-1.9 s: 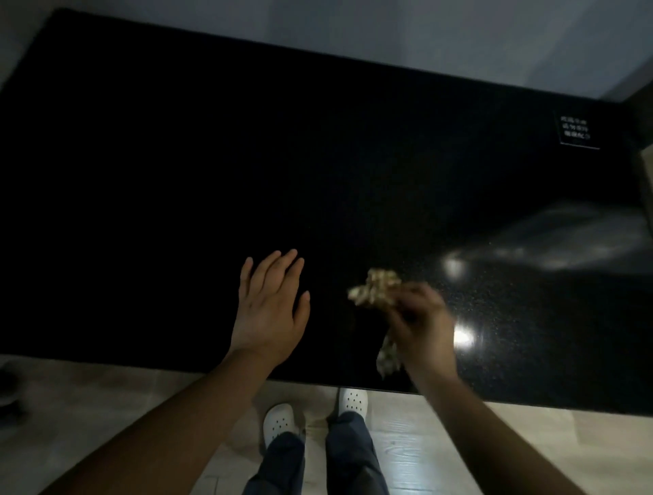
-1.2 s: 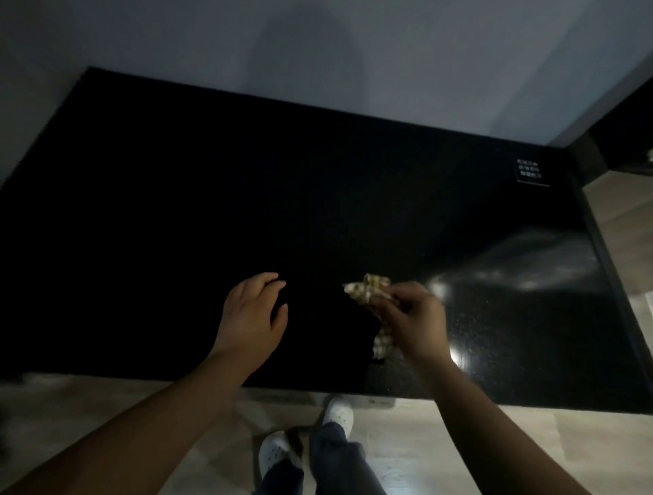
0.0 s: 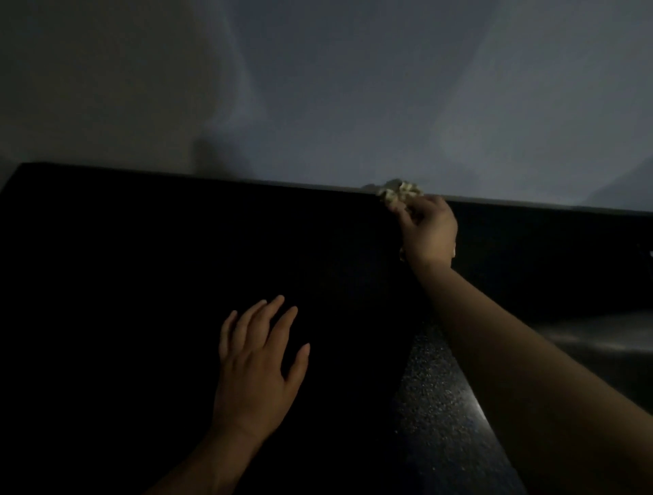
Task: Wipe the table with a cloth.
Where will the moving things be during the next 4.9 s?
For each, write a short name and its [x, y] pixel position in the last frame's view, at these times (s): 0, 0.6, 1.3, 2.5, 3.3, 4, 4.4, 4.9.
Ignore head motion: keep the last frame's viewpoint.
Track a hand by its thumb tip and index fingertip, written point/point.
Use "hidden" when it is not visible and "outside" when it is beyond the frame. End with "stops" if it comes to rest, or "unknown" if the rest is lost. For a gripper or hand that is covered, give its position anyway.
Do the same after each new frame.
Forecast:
yellow checkered cloth: [401, 197] [395, 221] [388, 262] [384, 336] outside outside outside outside
left hand: [303, 343]/[293, 313] [303, 341]/[294, 310] [305, 338]/[296, 305] [304, 338]/[294, 299] outside/[263, 442] [281, 471]/[274, 403] outside/[281, 469] outside
right hand: [393, 204]/[399, 207] [390, 234]/[394, 233] [390, 277]/[387, 271] [371, 353]/[381, 345] outside outside outside outside

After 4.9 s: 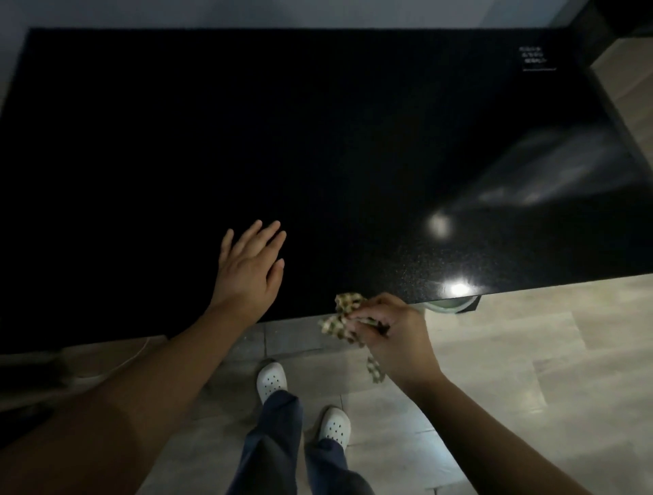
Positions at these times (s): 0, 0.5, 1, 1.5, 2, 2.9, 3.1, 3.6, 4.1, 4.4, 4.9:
yellow checkered cloth: [347, 322] [327, 174] [312, 71] [309, 23] [299, 35] [294, 74] [289, 116] [292, 119] [303, 113] [290, 170] [287, 199]
left hand: [282, 257]/[282, 233] [231, 194]/[233, 180] [234, 110]/[229, 104] [240, 114]/[235, 103] [239, 115]/[234, 103] [238, 114]/[233, 102] [238, 114]/[233, 102] [238, 115]/[232, 101] [235, 115]/[232, 109] [244, 156]/[246, 149] [246, 175]/[244, 162]
right hand: [353, 324]/[347, 318] [331, 173]/[330, 166] [318, 65]/[320, 60] [315, 14]/[314, 13] [303, 29]/[304, 27] [299, 78]/[297, 72] [294, 126]/[288, 119] [298, 128]/[292, 120] [307, 120]/[303, 112] [298, 173]/[293, 173] [294, 205]/[288, 201]

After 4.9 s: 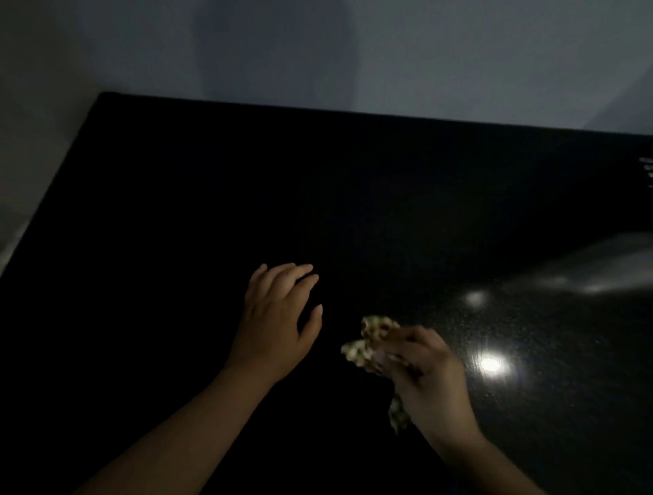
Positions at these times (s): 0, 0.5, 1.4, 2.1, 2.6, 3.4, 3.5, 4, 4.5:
yellow checkered cloth: [370, 346] [378, 312] [435, 348] [384, 452] outside [386, 228] [384, 196] [375, 116] [362, 107]
left hand: [319, 303]/[314, 277] [319, 304]/[314, 277] [314, 393]/[310, 352] [324, 461]/[307, 408] outside/[321, 453] [220, 285]/[224, 255] [234, 248]/[235, 222] [277, 174]/[266, 156] [273, 178]/[266, 159]
right hand: [378, 355]/[372, 351] [385, 327]/[378, 318] [441, 365]/[435, 343] [404, 471]/[386, 460] outside [400, 221]/[398, 208] [398, 189]/[396, 178] [384, 107]/[387, 102] [365, 110]/[365, 105]

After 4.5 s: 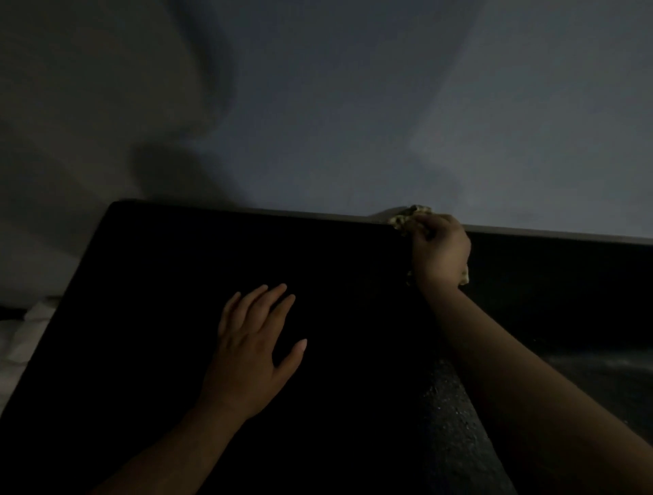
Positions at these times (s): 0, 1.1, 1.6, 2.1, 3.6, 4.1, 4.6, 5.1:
yellow checkered cloth: [410, 219] [409, 266] [413, 294] [401, 328] [372, 439] [432, 398] [430, 428] outside
left hand: [304, 337]/[294, 297] [302, 338]/[291, 295] [302, 337]/[290, 295] [302, 338]/[290, 295] [321, 455]/[299, 389] [324, 463]/[298, 388] outside/[290, 447] outside
right hand: [414, 225]/[414, 216] [414, 277]/[415, 264] [422, 305]/[419, 291] [414, 340]/[409, 332] [388, 461]/[374, 446] [438, 415]/[436, 393] [437, 449]/[437, 426] outside

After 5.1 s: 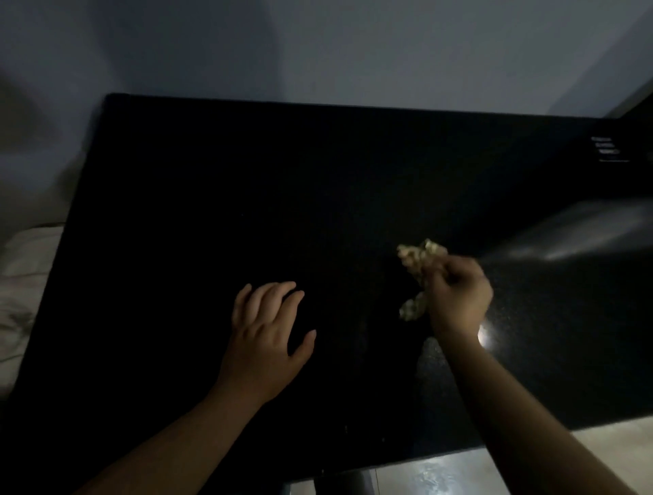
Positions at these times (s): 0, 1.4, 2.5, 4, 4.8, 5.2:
yellow checkered cloth: [417, 262] [369, 435] [377, 266] [313, 114] [303, 163] [308, 163]
left hand: [312, 328]/[298, 298] [289, 452]/[279, 415] [207, 331]/[210, 300] [251, 185]/[240, 169] stops
right hand: [429, 268]/[425, 261] [381, 450]/[366, 434] [388, 255]/[386, 243] [316, 125]/[315, 119] [310, 174]/[301, 163] [314, 179]/[307, 165]

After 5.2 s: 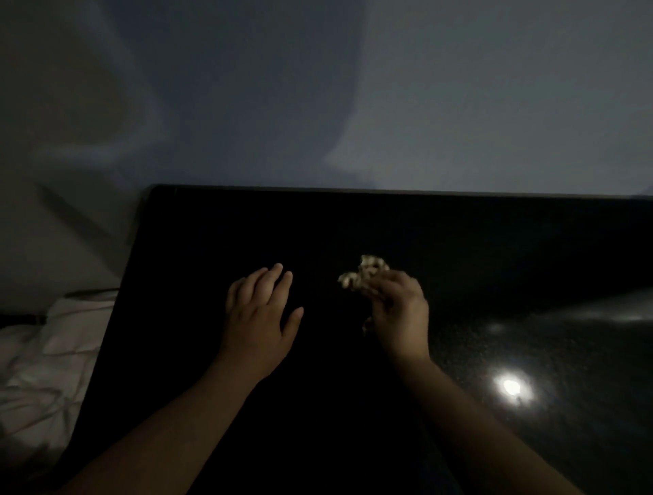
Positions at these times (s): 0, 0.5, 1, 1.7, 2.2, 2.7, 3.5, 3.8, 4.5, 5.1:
yellow checkered cloth: [363, 276] [379, 276] [380, 289] [375, 370] [381, 330] [376, 366] [377, 464] [402, 393] outside outside
left hand: [300, 307]/[286, 276] [300, 307]/[284, 276] [299, 309]/[284, 279] [322, 382]/[323, 333] [315, 390]/[317, 346] [315, 391]/[316, 347] [311, 429]/[317, 373] [294, 467]/[304, 393] outside/[279, 483] outside/[260, 494]
right hand: [370, 295]/[362, 278] [384, 294]/[379, 281] [383, 304]/[378, 288] [386, 393]/[373, 376] [388, 349]/[380, 330] [386, 390]/[376, 369] [391, 484]/[378, 472] [407, 415]/[401, 397] outside outside

